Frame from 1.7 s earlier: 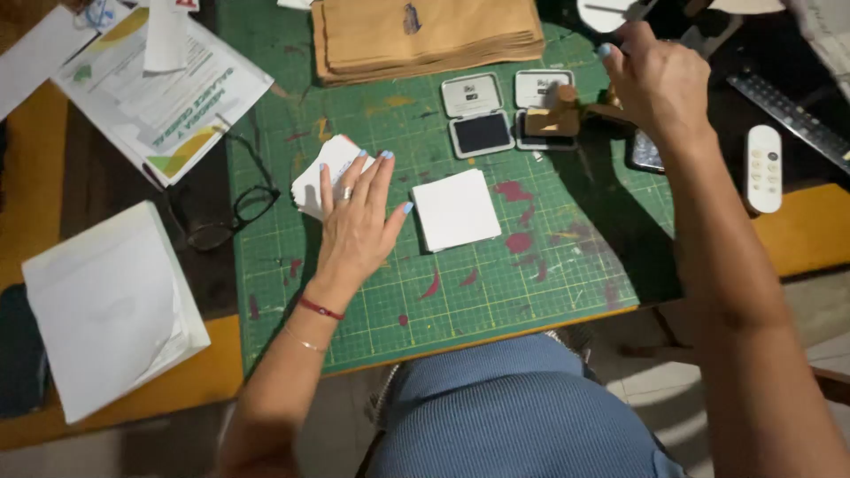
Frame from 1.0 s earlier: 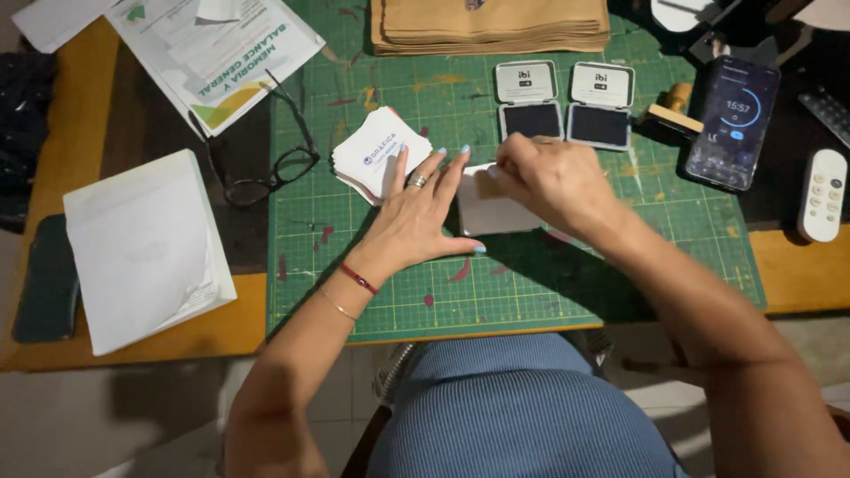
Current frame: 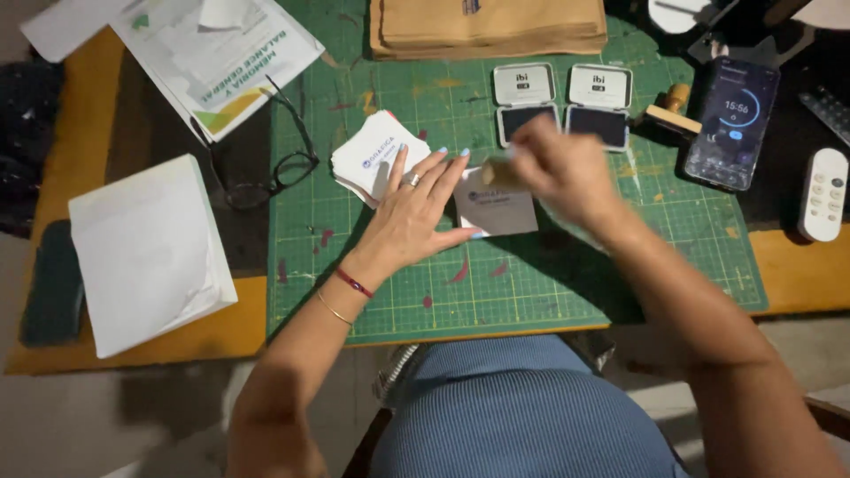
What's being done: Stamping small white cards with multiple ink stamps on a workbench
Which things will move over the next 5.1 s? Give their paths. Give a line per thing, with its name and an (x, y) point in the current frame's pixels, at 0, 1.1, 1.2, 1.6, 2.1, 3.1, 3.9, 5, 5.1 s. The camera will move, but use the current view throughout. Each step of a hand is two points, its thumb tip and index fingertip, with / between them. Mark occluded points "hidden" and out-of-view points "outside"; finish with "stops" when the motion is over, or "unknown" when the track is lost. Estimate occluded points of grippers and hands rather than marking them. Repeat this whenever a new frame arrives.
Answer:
wooden rubber stamp: (509, 173) (602, 104) (596, 112) (595, 115) (590, 115) (492, 191) (491, 193) (555, 136) (554, 133)
small white card: (495, 202) (489, 179) (466, 151) (378, 143) (381, 151) stops
small white card: hidden (492, 203) (492, 203) (492, 203) (492, 203) (492, 203) (492, 203) (436, 116) (399, 106)
left hand: (479, 234)/(466, 155) (458, 202)/(470, 187) (434, 174)/(437, 158) (364, 169)/(369, 169) (451, 198)/(441, 148) (478, 246)/(467, 141) (476, 242)/(471, 148) (394, 148)/(407, 130) (367, 133)/(377, 111)
right hand: (509, 160)/(517, 146) (619, 85)/(628, 78) (612, 89)/(622, 91) (607, 93)/(619, 92) (596, 101)/(614, 96) (488, 188)/(499, 172) (483, 187)/(496, 178) (562, 120)/(574, 109) (564, 117)/(575, 107)

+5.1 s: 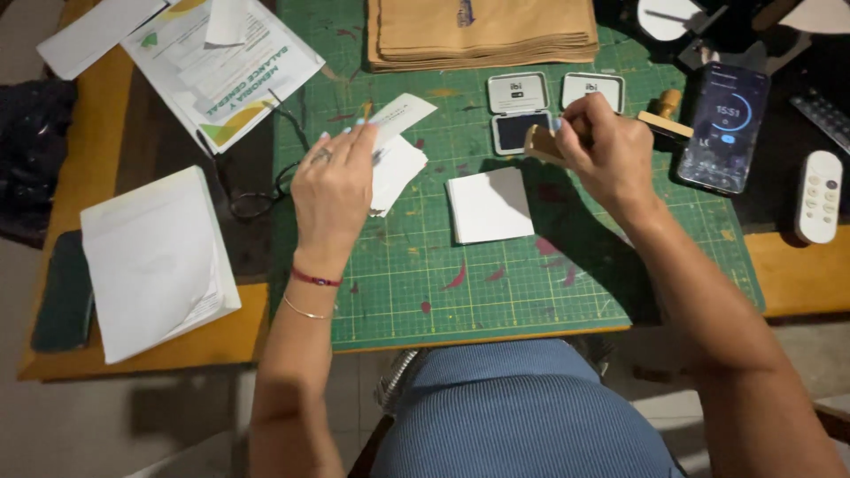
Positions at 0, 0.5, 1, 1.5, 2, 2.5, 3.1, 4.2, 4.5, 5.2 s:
wooden rubber stamp: (550, 142) (598, 103) (590, 127) (589, 125) (588, 125) (487, 198) (486, 199) (581, 122) (594, 109) (590, 107)
small white card: (397, 118) (375, 160) (373, 160) (373, 160) (373, 160) (373, 160) (373, 160) (373, 160) (373, 160) hidden
small white card: (491, 204) (491, 204) (491, 204) (491, 204) (491, 204) (491, 204) (491, 204) (489, 203) (484, 186) (376, 159)
left hand: (367, 145)/(377, 124) (351, 190)/(355, 207) (433, 193)/(422, 153) (476, 257)/(465, 161) (475, 251)/(461, 159) (471, 250)/(460, 153) (472, 248)/(462, 157) (474, 241)/(476, 205) (450, 198)/(464, 176) (400, 205)/(364, 191)
right hand: (558, 127)/(569, 116) (616, 81)/(628, 81) (598, 109)/(615, 101) (598, 102)/(611, 97) (598, 101)/(613, 96) (482, 190)/(498, 182) (487, 196)/(497, 183) (593, 99)/(603, 93) (609, 88)/(619, 85) (604, 90)/(617, 86)

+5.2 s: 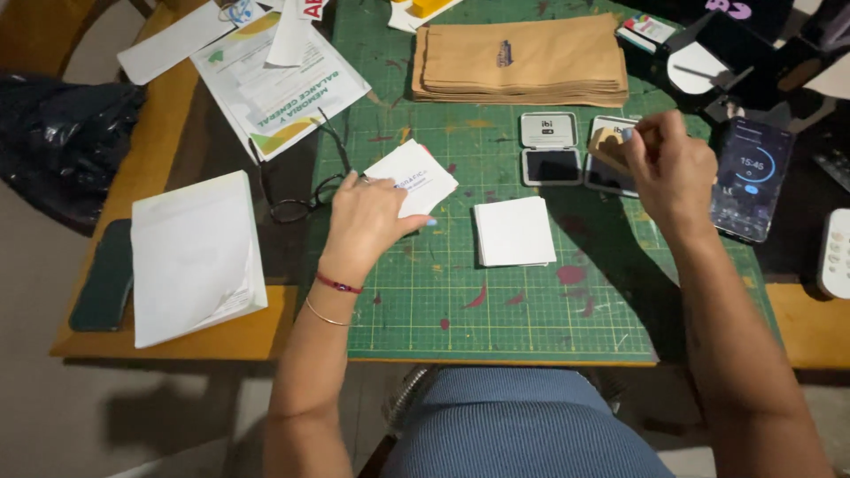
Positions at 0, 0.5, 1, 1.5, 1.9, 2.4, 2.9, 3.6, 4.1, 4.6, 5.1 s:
wooden rubber stamp: (618, 149) (616, 166) (615, 166) (611, 160) (516, 225) (510, 226) (517, 221) (614, 164) (611, 164) (576, 182) (506, 226)
small white card: (514, 231) (514, 231) (514, 231) (514, 231) (514, 231) (514, 231) (514, 231) (513, 228) (487, 196) (409, 176) (405, 179)
left hand: (430, 224)/(397, 209) (464, 228)/(463, 195) (487, 249)/(485, 205) (494, 274)/(490, 196) (495, 274)/(491, 188) (493, 269)/(491, 191) (499, 267)/(502, 188) (495, 255)/(508, 212) (458, 193)/(472, 181) (406, 204)/(416, 169) (505, 278)/(492, 181)
right hand: (632, 135)/(645, 132) (624, 149)/(640, 143) (619, 150)/(636, 143) (620, 148)/(640, 142) (518, 220)/(526, 206) (506, 222)/(523, 215) (524, 217)/(529, 202) (628, 146)/(638, 141) (619, 150)/(635, 145) (592, 164)/(597, 157) (505, 222)/(516, 208)

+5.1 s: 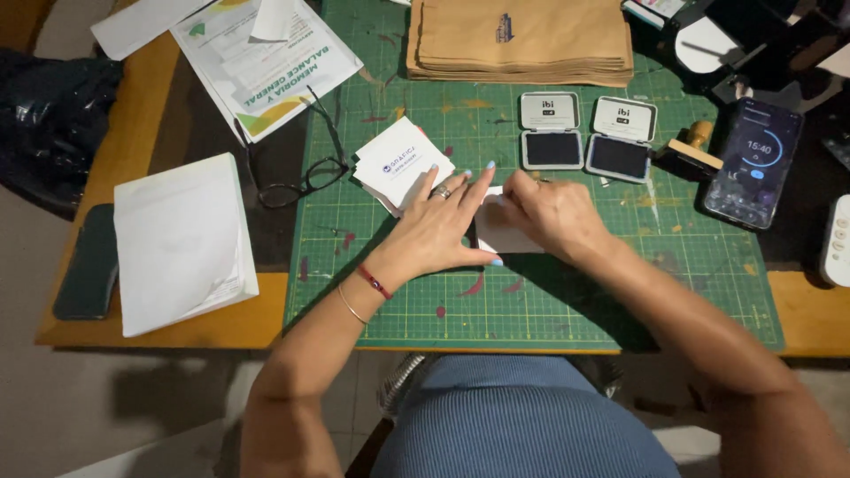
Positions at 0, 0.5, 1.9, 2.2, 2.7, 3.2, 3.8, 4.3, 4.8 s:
wooden rubber stamp: (506, 211) (505, 208) (617, 141) (616, 141) (618, 136) (641, 125) (643, 126) (646, 124) (654, 117)
small white card: (506, 224) (506, 224) (511, 219) (511, 219) (497, 214) (400, 162) (414, 165) (422, 164) (423, 165)
left hand: (505, 266)/(492, 165) (498, 255)/(496, 169) (497, 248)/(488, 236) (496, 251)/(485, 238) (478, 216)/(498, 210) (375, 186)/(382, 199) (438, 198)/(407, 110) (436, 191)/(423, 113) (443, 206)/(412, 120)
right hand: (505, 207)/(516, 193) (507, 209)/(514, 195) (635, 120)/(643, 118) (633, 119)/(641, 119) (638, 117)/(645, 117) (667, 104)/(676, 101) (668, 102)/(678, 102) (672, 99)/(680, 100) (681, 97)/(687, 96)

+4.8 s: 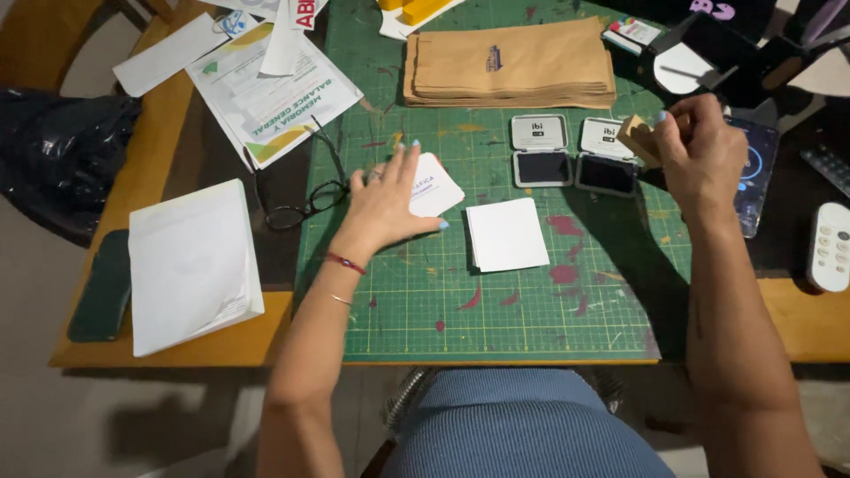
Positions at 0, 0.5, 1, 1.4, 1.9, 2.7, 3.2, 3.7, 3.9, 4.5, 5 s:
wooden rubber stamp: (643, 138) (644, 141) (641, 144) (604, 167) (560, 194) (506, 229) (505, 228) (572, 181) (571, 181) (603, 159) (629, 146)
small white card: (507, 234) (507, 234) (507, 234) (507, 234) (507, 234) (507, 234) (507, 234) (511, 235) (509, 235) (407, 182) (418, 194)
left hand: (445, 225)/(415, 144) (365, 213)/(362, 150) (373, 209)/(370, 153) (399, 181)/(403, 137) (494, 280)/(488, 185) (489, 272)/(490, 190) (491, 273)/(489, 196) (496, 274)/(505, 230) (494, 259)/(502, 239) (382, 194)/(395, 205) (397, 215)/(410, 207)
right hand: (667, 119)/(673, 118) (666, 117)/(676, 117) (662, 121)/(673, 120) (616, 146)/(628, 141) (567, 183)/(576, 168) (505, 222)/(515, 211) (503, 223)/(511, 211) (579, 168)/(588, 156) (578, 168)/(587, 157) (618, 142)/(624, 144) (649, 125)/(660, 123)

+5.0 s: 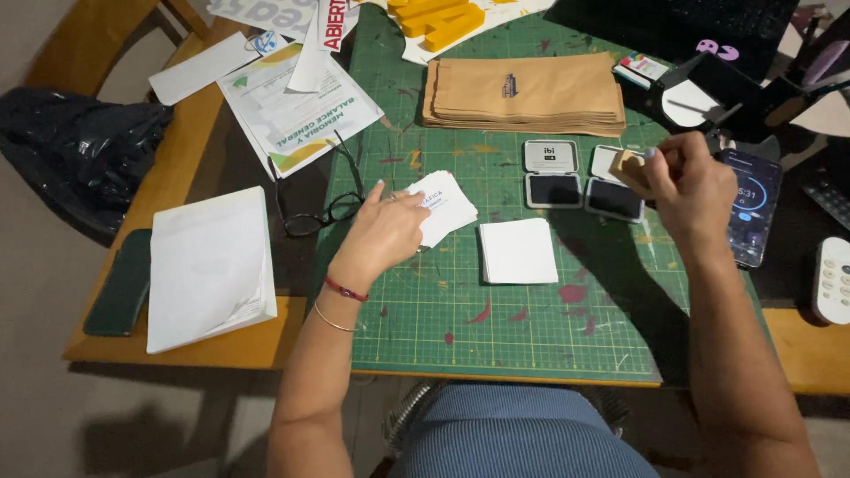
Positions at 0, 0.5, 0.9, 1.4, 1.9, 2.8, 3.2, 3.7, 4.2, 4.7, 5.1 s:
wooden rubber stamp: (636, 171) (643, 169) (650, 166) (625, 181) (609, 190) (537, 236) (513, 245) (517, 246) (587, 195) (604, 187) (617, 179)
small white card: (519, 251) (519, 251) (519, 251) (519, 251) (519, 251) (519, 251) (519, 251) (519, 251) (521, 248) (512, 223) (433, 202)
left hand: (411, 227)/(423, 220) (506, 290)/(504, 208) (501, 288)/(504, 210) (502, 295)/(505, 209) (500, 295)/(504, 214) (503, 288)/(505, 207) (499, 286)/(503, 204) (505, 284)/(509, 210) (507, 285)/(513, 242) (485, 226)/(498, 213) (399, 221)/(401, 236)
right hand: (655, 152)/(666, 151) (654, 156)/(670, 151) (667, 153)/(681, 147) (635, 173)/(648, 164) (612, 182)/(631, 173) (540, 236)/(546, 214) (514, 244)/(526, 232) (516, 248)/(524, 229) (595, 190)/(605, 173) (617, 181)/(625, 169) (636, 171)/(645, 158)

